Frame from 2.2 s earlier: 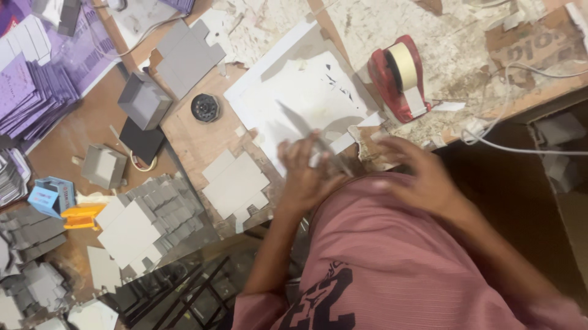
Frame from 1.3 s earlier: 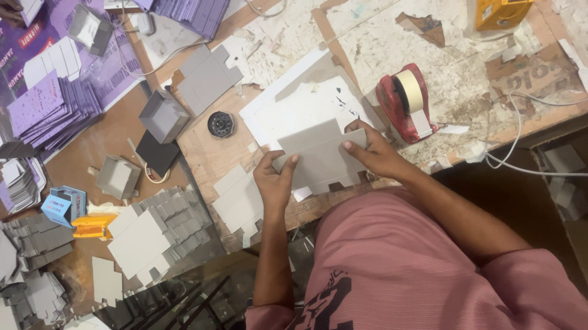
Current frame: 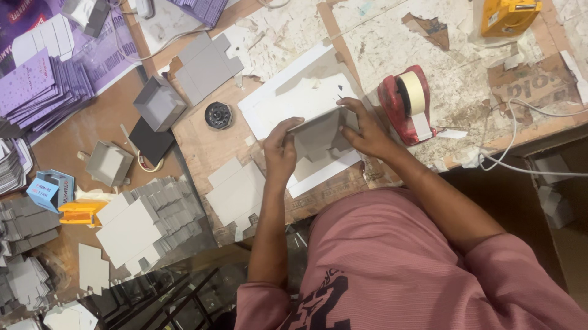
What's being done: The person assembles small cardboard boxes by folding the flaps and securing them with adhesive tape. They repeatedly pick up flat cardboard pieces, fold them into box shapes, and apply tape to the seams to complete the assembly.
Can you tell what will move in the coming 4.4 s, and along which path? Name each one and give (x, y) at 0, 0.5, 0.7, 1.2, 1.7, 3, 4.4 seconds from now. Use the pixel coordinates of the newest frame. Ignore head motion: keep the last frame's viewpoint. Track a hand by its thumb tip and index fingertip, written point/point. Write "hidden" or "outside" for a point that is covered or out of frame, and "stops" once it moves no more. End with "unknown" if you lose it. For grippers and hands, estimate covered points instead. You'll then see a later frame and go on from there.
grey cardboard box blank: (319, 134) (326, 133) (329, 136) (338, 139) stops
strip of tape: hidden hidden hidden hidden hidden (418, 114) (454, 117)
left hand: (290, 134)/(300, 121) (314, 141)/(314, 132) (335, 144)/(322, 134) (343, 148)/(338, 122) (344, 152)/(338, 126) stops
right hand: (345, 129)/(340, 104) (349, 138)/(343, 115) (346, 138)/(339, 113) (348, 145)/(334, 117) (345, 146)/(334, 118) (422, 122)/(420, 124) (422, 138)/(454, 113)

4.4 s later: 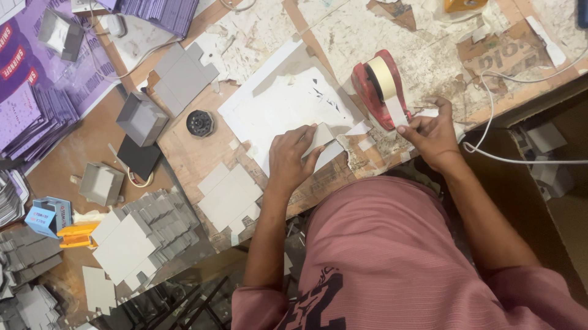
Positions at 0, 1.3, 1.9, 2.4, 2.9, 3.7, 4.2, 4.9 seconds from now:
grey cardboard box blank: (320, 138) (323, 144) (322, 141) (312, 137) (328, 150) stops
strip of tape: (430, 101) hidden hidden hidden (352, 128) (352, 135) (344, 143) (335, 144)
strip of tape: (398, 115) (326, 130) (329, 132) hidden hidden hidden hidden hidden
left hand: (322, 149)/(314, 127) (324, 152)/(316, 132) (323, 150)/(314, 129) (323, 131)/(288, 118) (334, 168)/(337, 139) (340, 161)/(335, 133) stops
right hand: (402, 125)/(431, 96) (328, 131)/(322, 93) (333, 131)/(337, 108) (339, 174)/(335, 142) (346, 152)/(347, 124) (355, 134)/(353, 128) (347, 146)/(349, 123) (335, 145)/(333, 143)

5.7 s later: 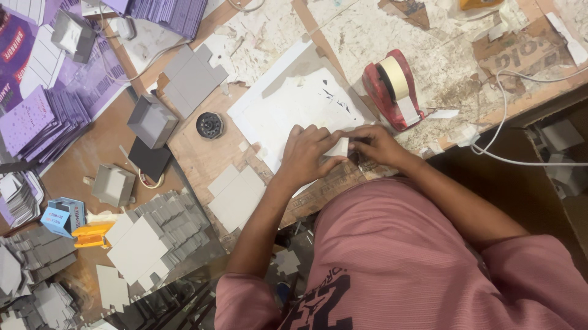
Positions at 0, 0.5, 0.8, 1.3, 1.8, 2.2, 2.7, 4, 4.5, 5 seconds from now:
grey cardboard box blank: (336, 148) (317, 132) (333, 146) (335, 147) (336, 144) stops
strip of tape: hidden hidden hidden hidden hidden (407, 109) (420, 105) (440, 117) (447, 89) hidden
strip of tape: hidden hidden hidden hidden hidden hidden hidden hidden (408, 110) (376, 125)
left hand: (347, 162)/(339, 133) (332, 170)/(336, 159) (333, 158)/(327, 136) (334, 157)/(330, 136) (336, 154)/(331, 135) stops
right hand: (350, 146)/(341, 138) (347, 146)/(345, 109) (348, 155)/(335, 130) (347, 156)/(336, 131) (404, 110)/(410, 105) (411, 117)/(408, 130) (415, 110)/(418, 109) (435, 129)/(445, 122) (413, 117)/(437, 92) (456, 135)/(481, 109)

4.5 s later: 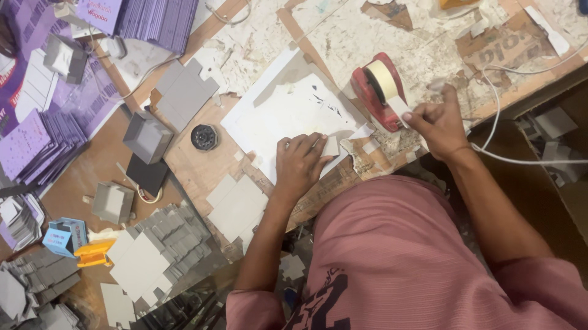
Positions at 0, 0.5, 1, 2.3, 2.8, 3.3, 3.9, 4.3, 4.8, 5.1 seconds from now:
grey cardboard box blank: (329, 147) (330, 145) (332, 150) (329, 143) (332, 163) (339, 159) (339, 164) (339, 163) (326, 165) (348, 187)
strip of tape: (437, 86) hidden hidden hidden (346, 136) (357, 129) (350, 163) (346, 158) hidden hidden
strip of tape: (401, 109) (369, 127) (336, 146) hidden hidden hidden hidden hidden hidden hidden
left hand: (332, 158)/(324, 137) (333, 157)/(325, 136) (332, 159)/(325, 140) (329, 156)/(314, 132) (314, 144)/(296, 155) (336, 174)/(332, 147) (340, 176)/(332, 148) (339, 175)/(333, 147) (338, 196)/(335, 182) (350, 212)/(348, 211)
right hand: (406, 116)/(428, 90) (449, 131)/(472, 104) (341, 146)/(340, 107) (350, 137)/(357, 108) (345, 165)/(342, 136) (351, 157)/(350, 129) (351, 167)/(356, 128) (347, 164)/(346, 148) (363, 173)/(353, 168) (381, 201)/(371, 193)

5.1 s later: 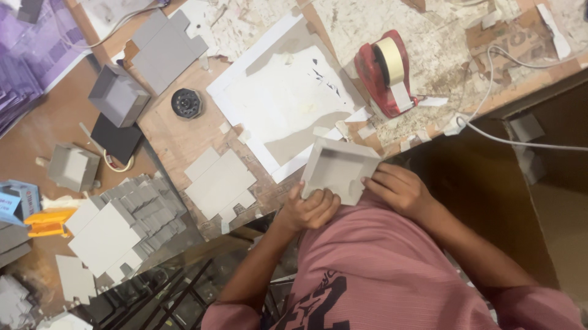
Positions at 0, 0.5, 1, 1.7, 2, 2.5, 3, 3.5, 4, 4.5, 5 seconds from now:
grey cardboard box blank: (339, 171) (419, 185) hidden hidden hidden hidden hidden hidden hidden hidden hidden
grey cardboard box blank: (221, 184) (221, 184) (209, 192) (287, 138) (289, 144) (277, 134) (309, 130) (309, 134) stops
strip of tape: hidden hidden hidden hidden hidden hidden hidden hidden hidden (386, 85) (419, 104)
left hand: (338, 196)/(336, 195) (341, 209)/(345, 217) (245, 196)/(225, 159) (323, 179)/(294, 132) (259, 139)/(237, 129) (300, 141)/(290, 132) (312, 149)/(303, 116) (312, 150)/(307, 113) (314, 147)/(308, 117) stops
right hand: (373, 186)/(365, 177) (452, 208)/(448, 198) (550, 201)/(563, 195) (304, 151)/(303, 124) (311, 119)/(304, 111) (308, 140)/(297, 109) (325, 133)/(315, 113) (321, 138)/(310, 113) (316, 139)/(308, 111) (389, 90)/(384, 102) (410, 115)/(415, 113)

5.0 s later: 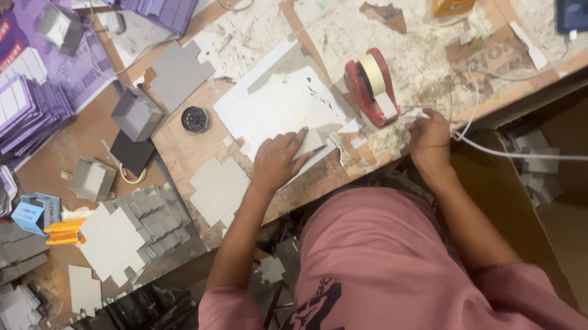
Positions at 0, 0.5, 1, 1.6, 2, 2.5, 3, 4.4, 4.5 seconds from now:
strip of tape: (415, 114) (426, 78) (386, 84) (333, 91) hidden hidden hidden (315, 131) (317, 131)
strip of tape: hidden (385, 101) (362, 115) (330, 134) (318, 133) hidden hidden hidden hidden
left hand: (312, 152)/(305, 126) (311, 153)/(304, 126) (312, 153)/(304, 126) (313, 153)/(306, 126) (313, 153)/(307, 127) (312, 153)/(308, 124) (315, 152)/(304, 118) (317, 167)/(311, 137) (318, 166)/(312, 137)
right hand: (407, 124)/(412, 123) (391, 108)/(420, 76) (403, 123)/(422, 95) (332, 131)/(338, 85) (319, 132)/(315, 90) (324, 133)/(324, 94) (311, 143)/(323, 105) (315, 149)/(315, 126) (315, 148)/(315, 126)

